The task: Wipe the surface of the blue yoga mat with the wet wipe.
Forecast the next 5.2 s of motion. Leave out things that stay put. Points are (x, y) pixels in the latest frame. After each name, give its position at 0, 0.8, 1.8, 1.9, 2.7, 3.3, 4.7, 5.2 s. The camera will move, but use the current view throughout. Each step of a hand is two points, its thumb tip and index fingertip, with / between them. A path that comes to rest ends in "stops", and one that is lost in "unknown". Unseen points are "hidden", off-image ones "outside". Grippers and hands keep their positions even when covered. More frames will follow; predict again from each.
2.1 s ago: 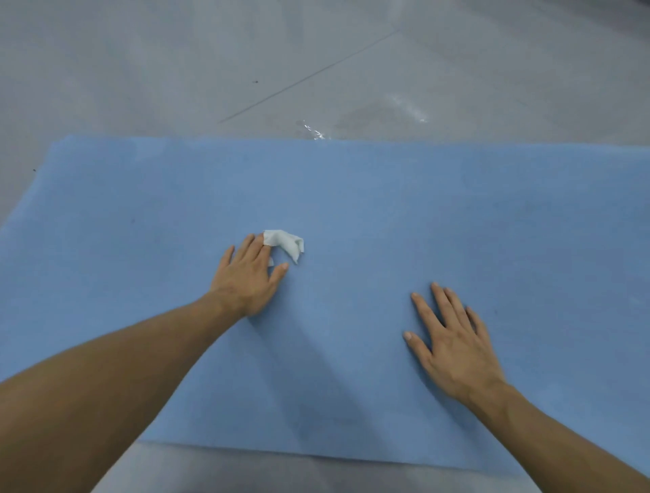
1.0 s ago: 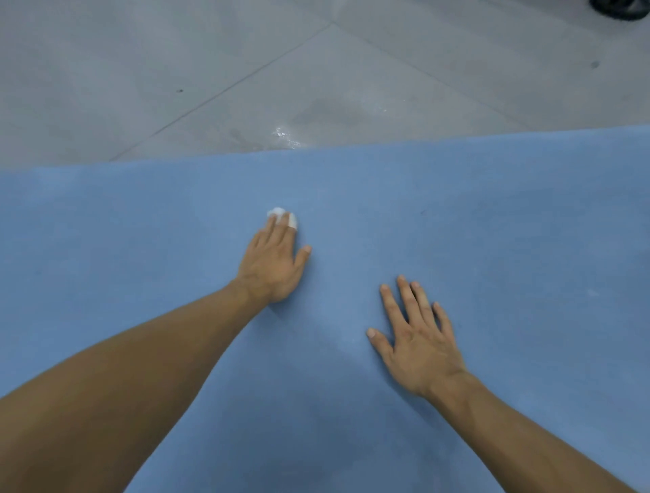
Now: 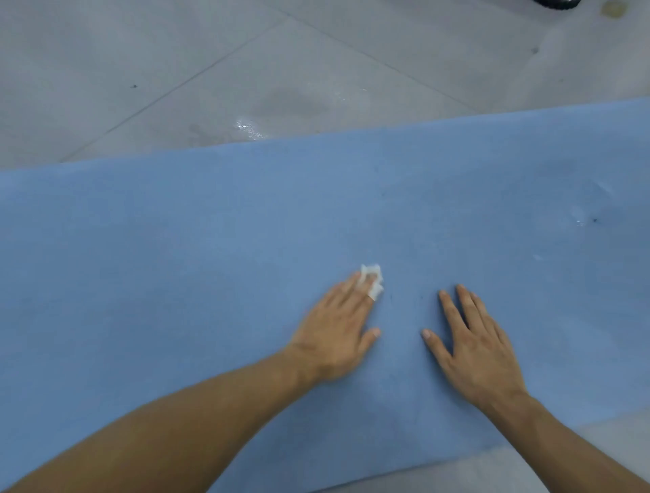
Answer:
white wet wipe: (372, 280) (378, 302) (333, 315) (323, 305) (366, 384) (365, 425) (363, 321) (353, 240)
blue yoga mat: (310, 290) (310, 290) (310, 290) (310, 290) (310, 290) (310, 290) (293, 259) (313, 226)
left hand: (374, 329)/(373, 282) (376, 356)/(379, 309) (317, 356)/(325, 310) (310, 346)/(316, 303) (334, 421)/(337, 374) (345, 488)/(344, 381) (302, 381)/(368, 299) (221, 354)/(322, 240)
right hand: (429, 331)/(445, 296) (446, 373)/(454, 331) (368, 350)/(370, 317) (356, 345)/(356, 303) (362, 386)/(363, 380) (363, 482)/(365, 420) (372, 374)/(348, 326) (404, 311)/(352, 248)

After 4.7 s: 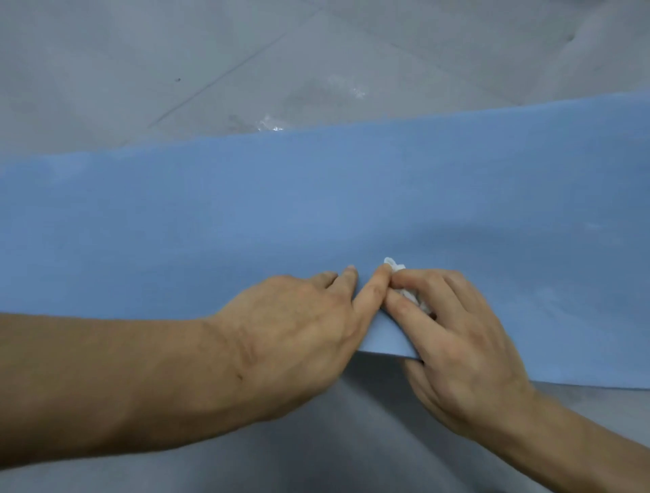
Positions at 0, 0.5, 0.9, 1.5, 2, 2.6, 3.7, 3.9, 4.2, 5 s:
white wet wipe: (400, 280) (396, 202) (361, 162) (204, 236) (203, 270) (300, 280) (241, 332) (272, 321) (294, 333) (262, 347)
blue yoga mat: (325, 239) (348, 200) (325, 186) (278, 212) (270, 230) (269, 234) (260, 261) (255, 259) (251, 267) (227, 281)
left hand: (346, 327)/(408, 255) (286, 291)/(371, 200) (168, 231)/(268, 181) (37, 289)/(130, 247) (120, 332)/(177, 278) (133, 326)/(172, 285) (193, 381)/(219, 338) (168, 379)/(207, 337) (138, 384)/(185, 340) (39, 425)/(107, 358)
right hand: (408, 324)/(385, 285) (443, 261)/(394, 212) (415, 255)/(359, 172) (237, 289)/(202, 247) (220, 342)/(198, 290) (326, 332)/(299, 292) (234, 422)/(232, 367) (271, 430)/(269, 355) (323, 379)/(291, 351) (270, 455)/(259, 386)

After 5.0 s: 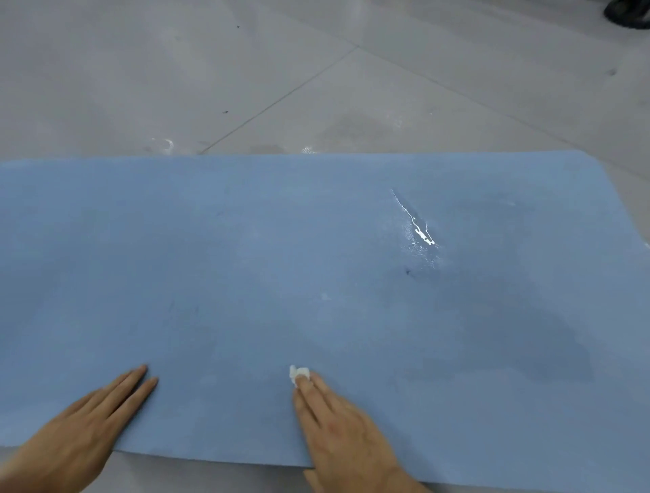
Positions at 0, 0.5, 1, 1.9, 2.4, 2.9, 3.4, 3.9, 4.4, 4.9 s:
white wet wipe: (299, 375) (295, 376) (320, 390) (312, 393) (355, 432) (340, 450) (348, 462) (353, 437) (362, 335) (361, 321)
blue yoga mat: (264, 305) (266, 303) (263, 298) (266, 293) (279, 296) (282, 302) (277, 307) (269, 311) stops
left hand: (90, 439)/(152, 376) (244, 448)/(280, 385) (224, 482)/(260, 406) (217, 453)/(253, 394) (252, 450)/(292, 395) (224, 483)/(274, 424) outside/(288, 431) (291, 471)/(308, 413) (294, 357)/(295, 304) (291, 349)/(291, 304)
right hand: (307, 491)/(295, 416) (298, 486)/(291, 411) (341, 462)/(317, 415) (338, 459)/(315, 407) (367, 443)/(360, 424) (358, 466)/(344, 448) (370, 473)/(350, 453) (361, 482)/(360, 435) (343, 382)/(354, 332) (358, 351)/(368, 305)

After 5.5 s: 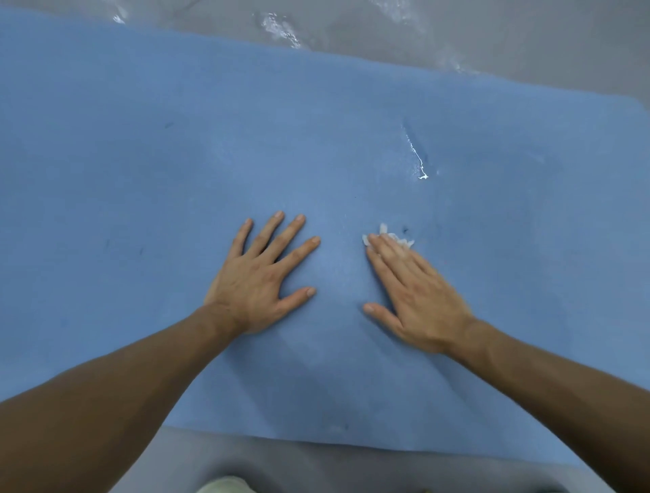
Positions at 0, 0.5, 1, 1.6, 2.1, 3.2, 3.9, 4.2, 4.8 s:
white wet wipe: (387, 238) (428, 172) (391, 233) (386, 309) (387, 285) (394, 282) (391, 256) (346, 259) (331, 286)
left hand: (308, 284)/(310, 235) (307, 283)/(310, 235) (308, 283)/(311, 235) (325, 286)/(330, 254) (374, 291)/(375, 278) (406, 279)/(413, 270) (391, 274)/(383, 246) (328, 241)/(321, 245) (347, 334)/(362, 298)
right hand: (366, 298)/(375, 242) (409, 180)/(439, 164) (373, 277)/(381, 238) (408, 311)/(394, 286) (383, 292)/(396, 267) (413, 255)/(412, 256) (408, 216)/(420, 230) (404, 246)/(407, 256) (376, 310)/(377, 274)

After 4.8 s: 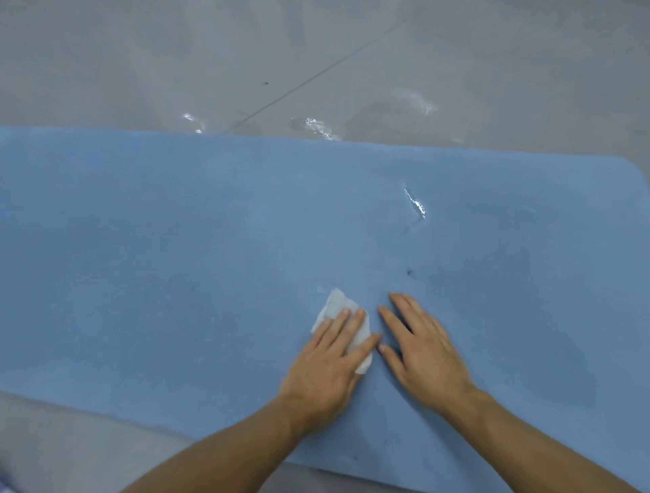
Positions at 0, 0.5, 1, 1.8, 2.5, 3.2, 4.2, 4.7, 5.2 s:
white wet wipe: (342, 320) (322, 268) (363, 288) (353, 247) (425, 266) (434, 233) (450, 245) (352, 170) (434, 273)
left hand: (356, 365)/(371, 332) (326, 277)/(315, 252) (362, 295)/(367, 272) (342, 250)/(347, 229) (433, 283)/(438, 260) (429, 246)/(432, 225) (440, 259)/(455, 242) (343, 182)/(340, 167) (412, 286)/(437, 271)
right hand: (382, 343)/(385, 311) (441, 341)/(453, 304) (447, 341)/(457, 303) (445, 342)/(456, 301) (466, 283)/(479, 250) stops

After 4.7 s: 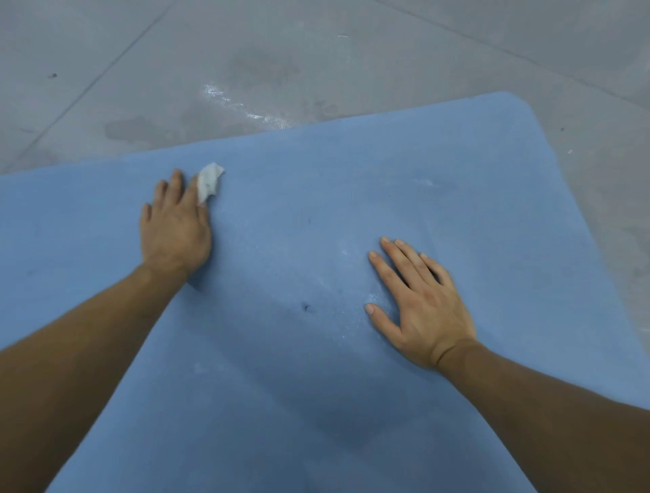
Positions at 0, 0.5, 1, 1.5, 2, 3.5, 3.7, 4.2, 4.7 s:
white wet wipe: (208, 182) (337, 297) (263, 230) (261, 244) (336, 280) (234, 208) (314, 248) (286, 250) (337, 275)
left hand: (199, 204)/(191, 182) (315, 322)/(339, 293) (254, 257)/(264, 226) (269, 277)/(254, 233) (336, 348)/(339, 287) (242, 245)/(220, 203) (314, 309)/(316, 256) (273, 289)/(269, 243) (328, 335)/(335, 285)

